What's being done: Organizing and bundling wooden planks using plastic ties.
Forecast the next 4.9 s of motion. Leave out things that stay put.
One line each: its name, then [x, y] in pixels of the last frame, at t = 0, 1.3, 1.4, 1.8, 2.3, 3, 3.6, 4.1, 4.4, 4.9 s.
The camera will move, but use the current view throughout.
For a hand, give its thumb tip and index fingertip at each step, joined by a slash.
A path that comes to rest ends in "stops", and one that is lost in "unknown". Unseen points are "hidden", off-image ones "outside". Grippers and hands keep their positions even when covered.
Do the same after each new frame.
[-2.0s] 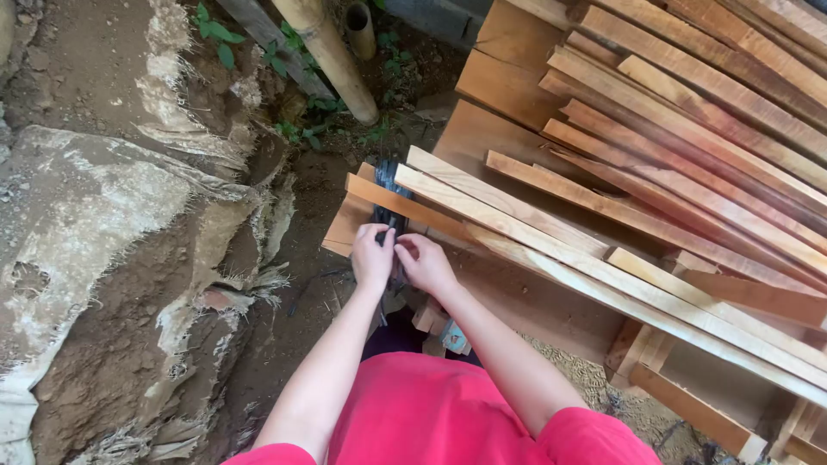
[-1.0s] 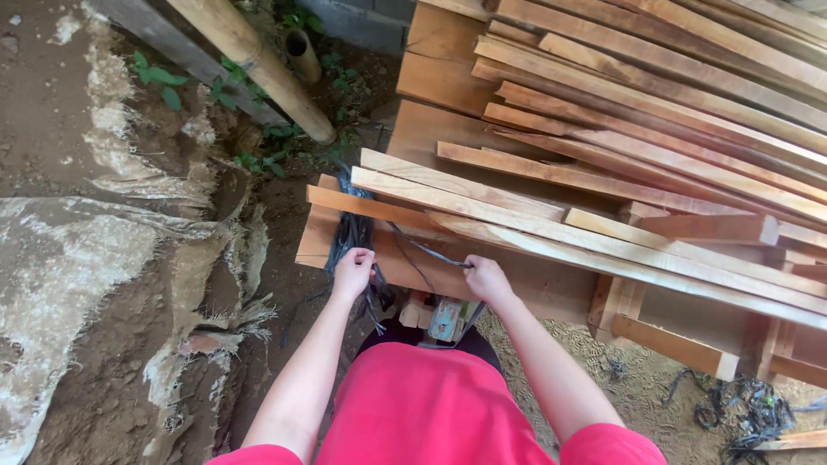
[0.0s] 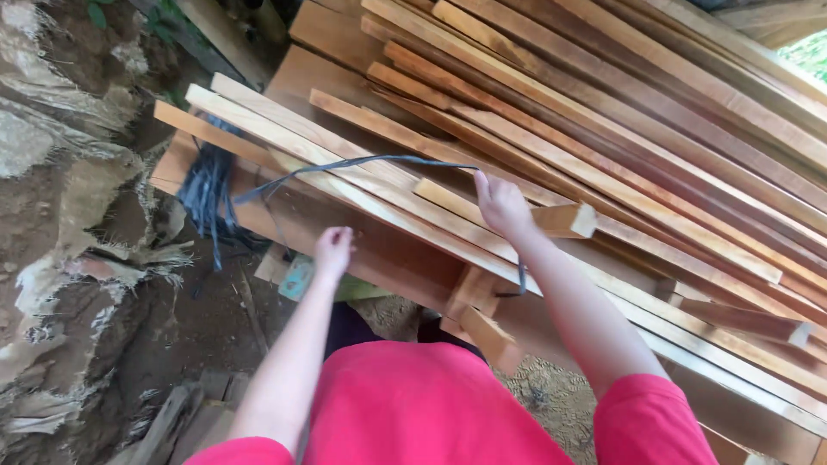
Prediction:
black plastic tie: [401, 159] [366, 156] [353, 147] [468, 215] [506, 271] [498, 181] [484, 205] [468, 217] stops
left hand: [349, 231]/[348, 232] [411, 249]/[428, 243] [410, 250]/[427, 244] [401, 251]/[413, 253] [477, 312]/[459, 274] [443, 261]/[452, 259] [481, 221]/[473, 221] [473, 227]/[459, 222] [472, 217]/[471, 218] [462, 239]/[461, 237]
right hand: [475, 177]/[484, 201] [460, 212]/[460, 215] [460, 213]/[461, 217] [468, 210]/[468, 214] [499, 205]/[494, 205] [493, 200]/[479, 209] [461, 242]/[467, 244] [474, 222]/[467, 236] [478, 223]/[473, 238] [481, 219]/[479, 230]

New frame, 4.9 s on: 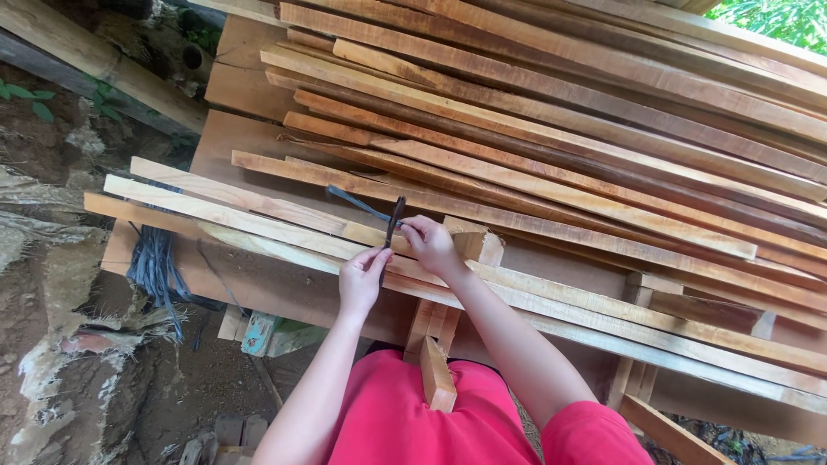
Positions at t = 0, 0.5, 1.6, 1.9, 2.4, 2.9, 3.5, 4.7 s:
black plastic tie: [390, 230] [391, 203] [397, 226] [394, 239] [389, 247] [387, 237] [390, 239] [400, 241]
left hand: [389, 253]/[390, 250] [368, 247]/[397, 255] [404, 204]/[397, 229] [367, 210]/[370, 208] [380, 224]/[393, 223] [401, 238]/[397, 234] [399, 234]/[396, 232] [394, 278]/[396, 293]
right hand: [403, 229]/[402, 241] [407, 207]/[400, 204] [393, 245]/[387, 238] [394, 232]/[390, 250] [395, 231]/[390, 246] [404, 223]/[399, 229] [406, 247]/[401, 248] [411, 215]/[413, 223]

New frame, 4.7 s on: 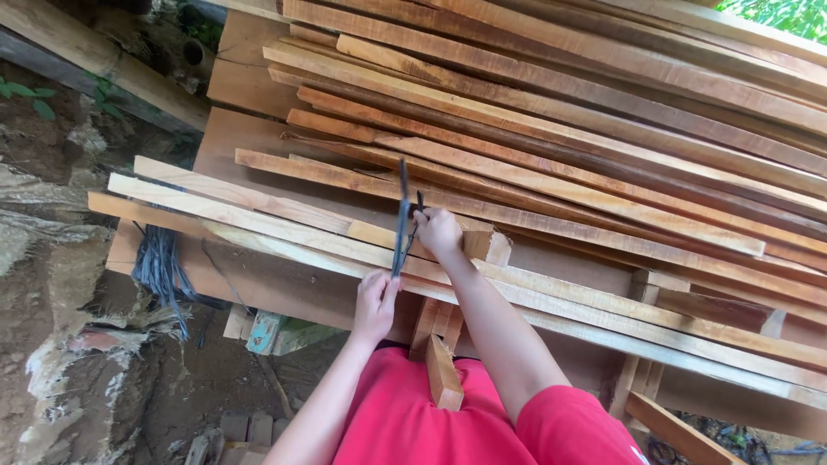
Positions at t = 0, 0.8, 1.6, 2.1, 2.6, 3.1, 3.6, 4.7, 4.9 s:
black plastic tie: [403, 242] [416, 228] [407, 264] [400, 261] [395, 231] [404, 218] [401, 256] stops
left hand: [398, 279]/[400, 293] [406, 247]/[404, 269] [412, 288]/[408, 299] [411, 289]/[406, 300] [388, 220]/[395, 242] [405, 210]/[409, 232] [400, 286]/[400, 304] stops
right hand: [414, 215]/[417, 223] [410, 215]/[413, 225] [401, 237]/[407, 246] [400, 236]/[403, 243] [408, 226]/[407, 227] [414, 225]/[402, 224] [406, 227]/[403, 228] [398, 237]/[404, 236] [400, 232]/[407, 237]

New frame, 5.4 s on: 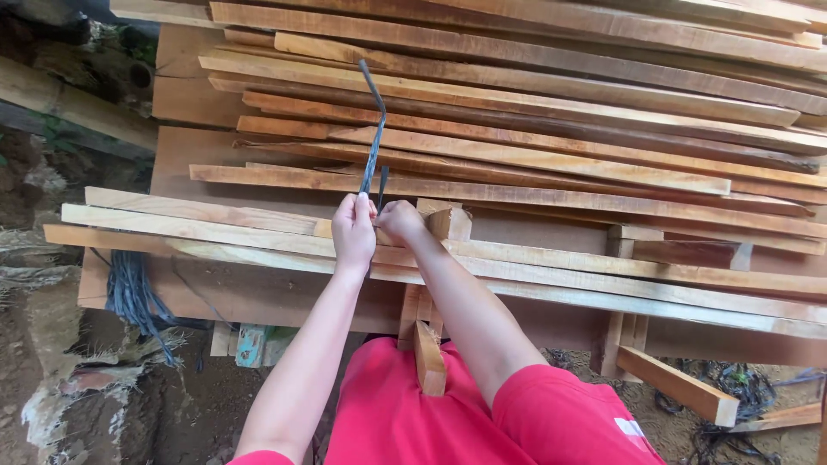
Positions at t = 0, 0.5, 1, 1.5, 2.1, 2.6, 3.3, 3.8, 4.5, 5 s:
black plastic tie: [371, 200] [369, 244] [369, 230] [376, 217] stops
left hand: [361, 196]/[371, 221] [366, 250]/[361, 227] [367, 228]/[367, 228] [381, 239]/[372, 251] [381, 240]/[372, 252] [373, 232]/[368, 248] [364, 190]/[371, 193] [379, 169]/[382, 178] [358, 216]/[353, 208] [375, 205]/[375, 222]
right hand: [381, 220]/[379, 226] [380, 218]/[378, 223] [379, 219]/[379, 222] [387, 216]/[381, 221] [381, 226]/[377, 227] [373, 212]/[373, 219] [372, 204]/[377, 197] [371, 209]/[370, 209] [375, 201]/[372, 208] [374, 202]/[371, 211]

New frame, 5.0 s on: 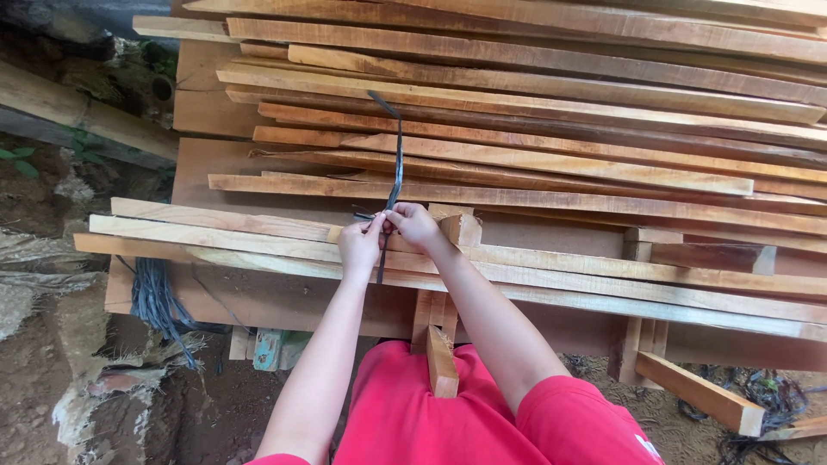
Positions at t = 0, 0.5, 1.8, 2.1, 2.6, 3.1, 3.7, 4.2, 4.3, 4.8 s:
left hand: [387, 216]/[387, 232] [383, 220]/[380, 225] [385, 222]/[383, 228] [385, 218]/[385, 228] [376, 204]/[376, 214] [377, 201]/[378, 214] [374, 190]/[384, 195] [368, 193]/[368, 197] [369, 194]/[371, 196] [388, 238]/[368, 211]
right hand: [386, 212]/[384, 221] [384, 228]/[383, 213] [386, 242]/[394, 238] [396, 232]/[394, 227] [399, 246]/[405, 247] [398, 238]/[396, 239] [406, 228]/[399, 229] [391, 248]/[388, 259] [392, 248]/[389, 259] [405, 303]/[411, 252]

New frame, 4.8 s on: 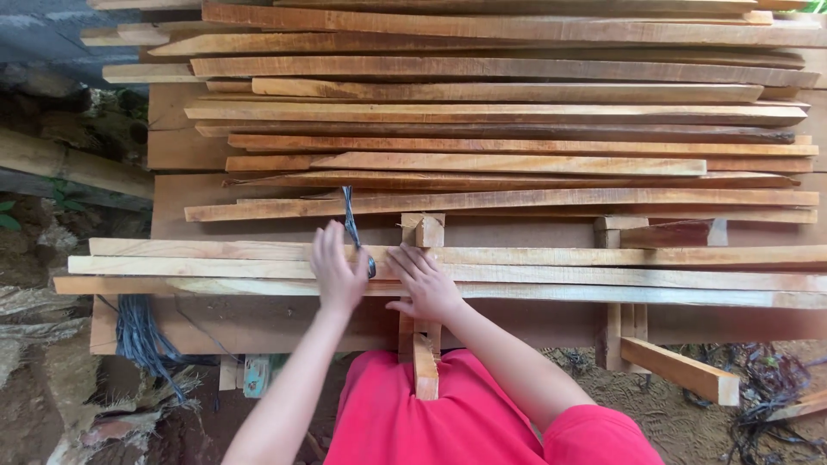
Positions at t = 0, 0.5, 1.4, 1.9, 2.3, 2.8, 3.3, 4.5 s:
black plastic tie: hidden hidden hidden hidden hidden hidden [162, 327] [358, 243]
left hand: [364, 247]/[343, 223] [401, 276]/[371, 239] [379, 272]/[355, 248] [152, 336]/[150, 332] [118, 327]/[114, 324] [129, 308]/[131, 311] [179, 350]/[179, 346] [324, 255]/[330, 252]
right hand: [388, 308]/[388, 258] [393, 294]/[393, 254] [393, 274]/[383, 248] [204, 311]/[207, 302] [142, 338]/[147, 329] [139, 327]/[144, 320] [123, 302]/[138, 299] [364, 249]/[364, 259]

